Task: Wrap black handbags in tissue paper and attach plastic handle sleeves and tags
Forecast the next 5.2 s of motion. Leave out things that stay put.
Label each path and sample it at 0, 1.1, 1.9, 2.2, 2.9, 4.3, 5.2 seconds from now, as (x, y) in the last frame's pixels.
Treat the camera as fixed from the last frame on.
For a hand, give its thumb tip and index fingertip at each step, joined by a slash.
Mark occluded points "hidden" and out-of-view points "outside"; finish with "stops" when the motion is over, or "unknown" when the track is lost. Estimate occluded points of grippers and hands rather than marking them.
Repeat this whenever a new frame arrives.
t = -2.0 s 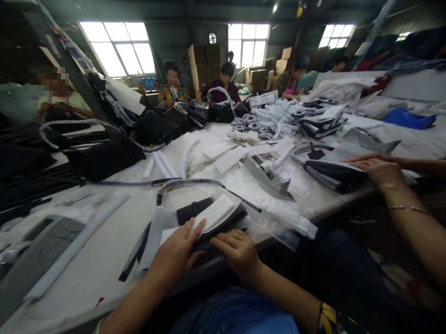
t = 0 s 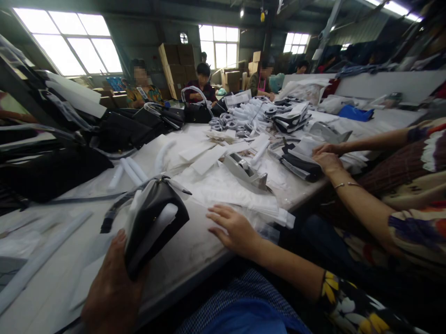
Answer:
black handbag wrapped in tissue and foam: (146, 227) (140, 232) (143, 254) (141, 257) stops
white foam tube: (155, 234) (162, 223) hidden hidden hidden hidden hidden
translucent white wrapping strip: hidden hidden hidden (187, 210) (177, 238) (183, 241) (188, 245)
left hand: (146, 258)/(120, 235) (143, 251)/(127, 231) (156, 275)/(175, 247) (160, 279)/(172, 252) (154, 275)/(172, 247) (175, 260)/(181, 239) (172, 263)/(182, 242)
right hand: (209, 230)/(203, 215) (170, 225)/(163, 219) unknown

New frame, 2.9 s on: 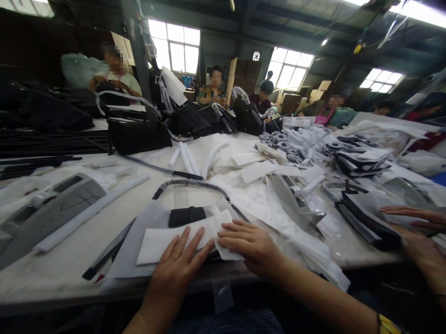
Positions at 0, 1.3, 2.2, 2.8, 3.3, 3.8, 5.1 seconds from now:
translucent white wrapping strip: (224, 237) (225, 241) (220, 247) (221, 242) (223, 240) (224, 254) (222, 243)
left hand: (190, 259)/(213, 242) (211, 255)/(221, 239) (211, 258)/(224, 242) (213, 260)/(224, 243) (210, 257)/(224, 241) (211, 256)/(224, 241) (210, 255)/(220, 244)
right hand: (235, 246)/(218, 242) (232, 253)/(224, 242) (210, 219)/(215, 220) (212, 211)/(209, 210) (220, 213)/(215, 211) (227, 292)/(215, 287) (219, 231)/(223, 228)

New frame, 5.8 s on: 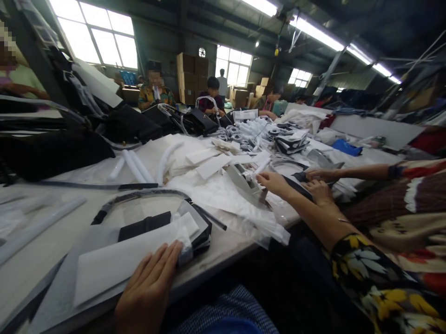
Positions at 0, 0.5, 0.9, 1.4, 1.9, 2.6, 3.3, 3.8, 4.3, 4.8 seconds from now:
black handbag wrapped in tissue and foam: (136, 252) (136, 252) (136, 252) (136, 252) (136, 252) (136, 252) (136, 252) (138, 249) (143, 245) (128, 238)
translucent white wrapping strip: (183, 243) (183, 243) (183, 243) (183, 243) (183, 243) (183, 243) (180, 238) (177, 234) (174, 236) (156, 220)
left hand: (167, 268)/(179, 245) (166, 267)/(178, 245) (166, 268)/(179, 246) (166, 268)/(178, 246) (167, 264)/(178, 247) (167, 265)/(180, 248) (167, 267)/(178, 250) (110, 296)/(129, 266) (117, 296)/(123, 268) (99, 287)/(96, 262)

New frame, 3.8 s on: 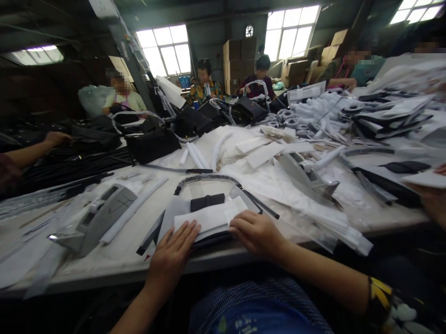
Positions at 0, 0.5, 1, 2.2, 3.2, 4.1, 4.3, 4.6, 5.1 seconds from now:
black handbag wrapped in tissue and foam: (206, 216) (207, 214) (198, 207) (224, 205) (228, 211) stops
translucent white wrapping strip: (233, 212) (230, 212) (216, 196) (254, 195) hidden (256, 201) stops
translucent white wrapping strip: hidden hidden hidden (228, 258) (203, 199) (217, 226) (218, 228) (221, 238) (230, 246)
left hand: (189, 243)/(199, 227) (193, 245)/(196, 227) (183, 234)/(182, 217) (213, 235)/(225, 221) (220, 245)/(230, 227) (219, 245)/(221, 234) (217, 245)/(216, 233) (216, 247)/(222, 232) (215, 246)/(222, 231)
right hand: (229, 229)/(228, 229) (218, 266)/(219, 256) (261, 218)/(257, 208) (220, 232)/(217, 234) (196, 193)/(194, 192) (231, 245)/(218, 249) (230, 257)/(219, 259) (222, 238)/(212, 228) (201, 213)/(204, 213)

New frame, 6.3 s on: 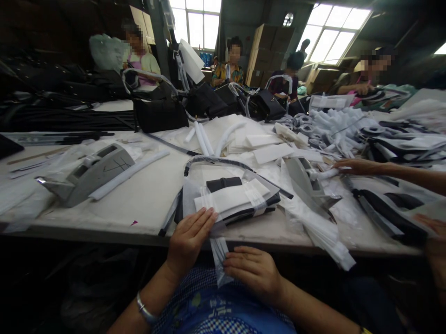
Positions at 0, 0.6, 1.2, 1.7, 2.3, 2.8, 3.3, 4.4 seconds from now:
black handbag wrapped in tissue and foam: (228, 199) (228, 199) (228, 199) (228, 199) (219, 199) stops
translucent white wrapping strip: (220, 250) (220, 251) (211, 210) (207, 205) stops
right hand: (235, 275)/(228, 274) (240, 271)/(229, 271) (224, 223)/(214, 226) (211, 204)/(210, 206) (257, 185)/(256, 181) (312, 178)/(316, 185) (353, 192)/(348, 202) (212, 209)/(217, 209)

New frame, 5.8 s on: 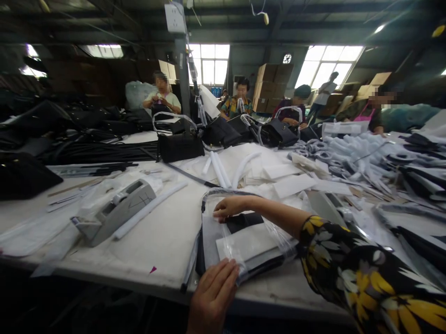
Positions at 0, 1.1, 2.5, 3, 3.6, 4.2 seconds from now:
black handbag wrapped in tissue and foam: (245, 241) (243, 239) hidden hidden (222, 252) (231, 264)
translucent white wrapping strip: (233, 260) (233, 257) hidden hidden (213, 274) (220, 310)
coiled strap in plastic sleeve: hidden hidden (297, 150) (298, 129) (284, 225) (223, 199)
left hand: (230, 279)/(239, 268) (202, 267)/(199, 245) unknown
right hand: (214, 222)/(214, 219) (275, 219)/(279, 208) (292, 147)/(294, 146) (297, 127)/(296, 128) (313, 213)/(289, 191) (244, 188)/(249, 182)

